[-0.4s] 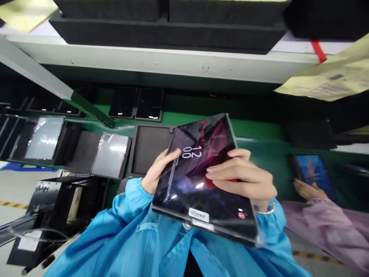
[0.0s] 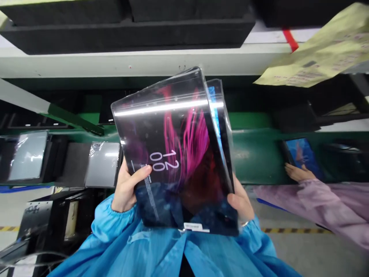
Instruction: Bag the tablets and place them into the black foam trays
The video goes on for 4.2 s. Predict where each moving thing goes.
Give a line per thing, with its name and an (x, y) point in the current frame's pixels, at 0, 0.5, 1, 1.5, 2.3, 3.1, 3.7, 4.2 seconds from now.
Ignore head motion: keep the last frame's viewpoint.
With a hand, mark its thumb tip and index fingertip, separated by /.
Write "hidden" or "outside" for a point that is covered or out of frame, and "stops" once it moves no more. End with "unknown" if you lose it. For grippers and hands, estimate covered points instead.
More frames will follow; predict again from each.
tablet with pink wallpaper: (173, 158) (175, 158) (174, 158) (173, 157) hidden (180, 151) (226, 151) (226, 151)
tablet with blue wallpaper: (218, 138) (227, 143) (227, 144) (221, 144) (182, 152) (215, 157) (259, 157) (259, 157)
black foam tray: (150, 158) (150, 158) (150, 158) (150, 158) (150, 158) (198, 154) (243, 155) (243, 155)
right hand: (228, 193)/(211, 158) (230, 209)/(229, 170) (229, 209)/(219, 170) (226, 205)/(210, 166) (190, 151)/(193, 145) (231, 160)/(233, 160) (205, 124)/(207, 121) (180, 108)/(182, 108)

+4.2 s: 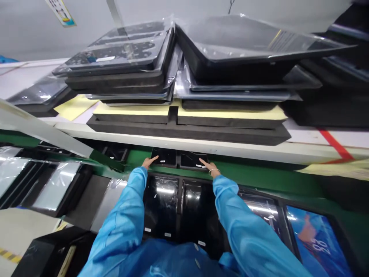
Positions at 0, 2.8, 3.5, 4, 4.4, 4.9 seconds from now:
gray tablet with orange fruit wallpaper: (164, 157) outside outside (205, 276) outside outside
blue tablet with orange fruit wallpaper: (193, 161) hidden hidden hidden hidden outside
black foam tray: (178, 159) (216, 274) stops

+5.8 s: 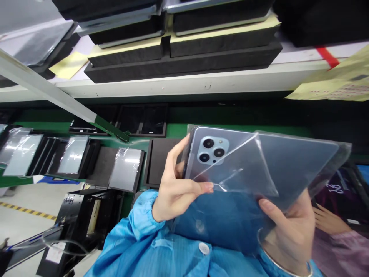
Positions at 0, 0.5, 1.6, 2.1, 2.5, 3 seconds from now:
gray tablet with orange fruit wallpaper: (186, 158) (186, 160) (227, 191) (226, 191) (226, 191) (236, 191)
blue tablet with orange fruit wallpaper: (248, 185) (251, 184) (230, 209) (229, 211) (228, 213) (239, 207)
left hand: (208, 184)/(210, 193) (210, 183)/(212, 190) (177, 184)/(188, 173) (178, 192)/(190, 175) (179, 183)/(191, 174) (198, 187)/(210, 179)
right hand: (252, 192)/(278, 173) (252, 196)/(269, 191) unknown

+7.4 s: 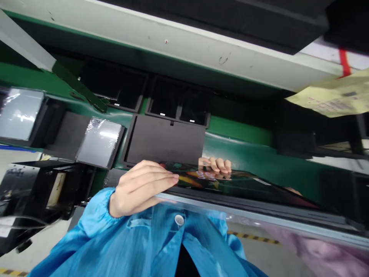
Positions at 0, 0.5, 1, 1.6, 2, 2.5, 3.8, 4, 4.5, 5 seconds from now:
gray tablet with orange fruit wallpaper: (231, 189) (239, 184) (216, 168) (212, 154) (208, 148) (155, 138) (259, 159) (263, 154) (252, 149) (252, 149)
blue tablet with orange fruit wallpaper: (236, 213) (243, 208) (274, 162) (288, 148) (286, 144) (196, 146) (265, 171) (269, 167) (266, 157) (266, 157)
black foam tray: (166, 144) (166, 144) (166, 144) (166, 144) (166, 144) (166, 144) (274, 164) (280, 160) (277, 144) (277, 144)
black foam tray: (179, 102) (179, 102) (179, 102) (179, 102) (179, 102) (179, 102) (179, 102) (179, 102) (235, 102) (244, 98)
black tablet in clear bag: (164, 99) (164, 99) (164, 99) (164, 99) (164, 99) (164, 99) (164, 99) (164, 99) (211, 104) (197, 113)
black tablet in clear bag: (194, 106) (194, 106) (194, 106) (194, 106) (194, 106) (194, 106) (194, 106) (194, 106) (243, 110) (234, 124)
left hand: (168, 200)/(182, 180) (163, 167)/(163, 149) (176, 148)/(167, 126) (164, 152)/(152, 122) (165, 149)/(154, 121) (143, 134)/(138, 123) (224, 158)/(220, 155) (227, 156)/(222, 154) (188, 112)/(183, 111) (169, 119)/(164, 121)

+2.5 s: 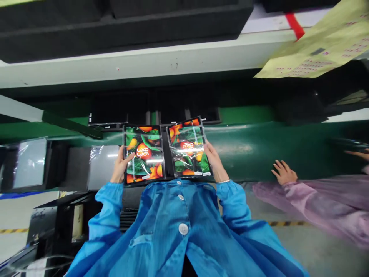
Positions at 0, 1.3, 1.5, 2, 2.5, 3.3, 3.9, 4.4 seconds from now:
gray tablet with orange fruit wallpaper: (144, 154) (237, 150) (239, 146) (293, 145) stops
blue tablet with orange fruit wallpaper: (189, 148) (269, 152) (273, 148) (269, 136) stops
black foam tray: (166, 154) (258, 149) (264, 143) (261, 126) stops
black foam tray: (187, 108) (187, 108) (187, 108) (204, 107) (198, 115) (133, 121) stops
black tablet in clear bag: (183, 107) (183, 107) (183, 107) (187, 111) (178, 123) (147, 156) (147, 156) hidden
black tablet in clear bag: (216, 105) (216, 105) (216, 105) (218, 109) (218, 122) (187, 153) (187, 153) hidden
black foam tray: (121, 109) (121, 109) (121, 109) (121, 109) (121, 109) (141, 118) (157, 117) (165, 157)
dark tablet in clear bag: (105, 109) (105, 109) (105, 109) (105, 109) (105, 109) (128, 118) (136, 118) (143, 161)
blue tablet in clear bag: (137, 108) (137, 108) (137, 108) (137, 108) (137, 108) (156, 115) (174, 109) (182, 150)
left hand: (137, 151)/(130, 142) (226, 149)/(221, 147) (228, 147)/(223, 146) (177, 116)/(172, 116) (159, 129)/(156, 131) (113, 117)/(108, 117) (118, 115)/(120, 119) (147, 172)/(134, 158)

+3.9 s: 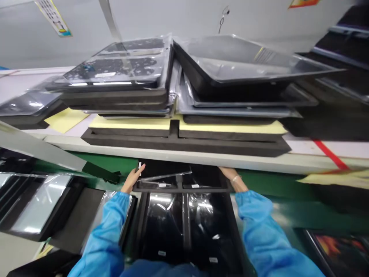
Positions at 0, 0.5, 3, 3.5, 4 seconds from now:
black foam tray: (182, 177) (189, 240) (200, 259) stops
dark tablet in clear bag: (161, 175) (168, 250) outside hidden hidden
blue tablet in clear bag: (202, 176) (217, 245) hidden hidden hidden
left hand: (144, 166)/(144, 169) (160, 249)/(148, 223) outside/(197, 272) outside outside

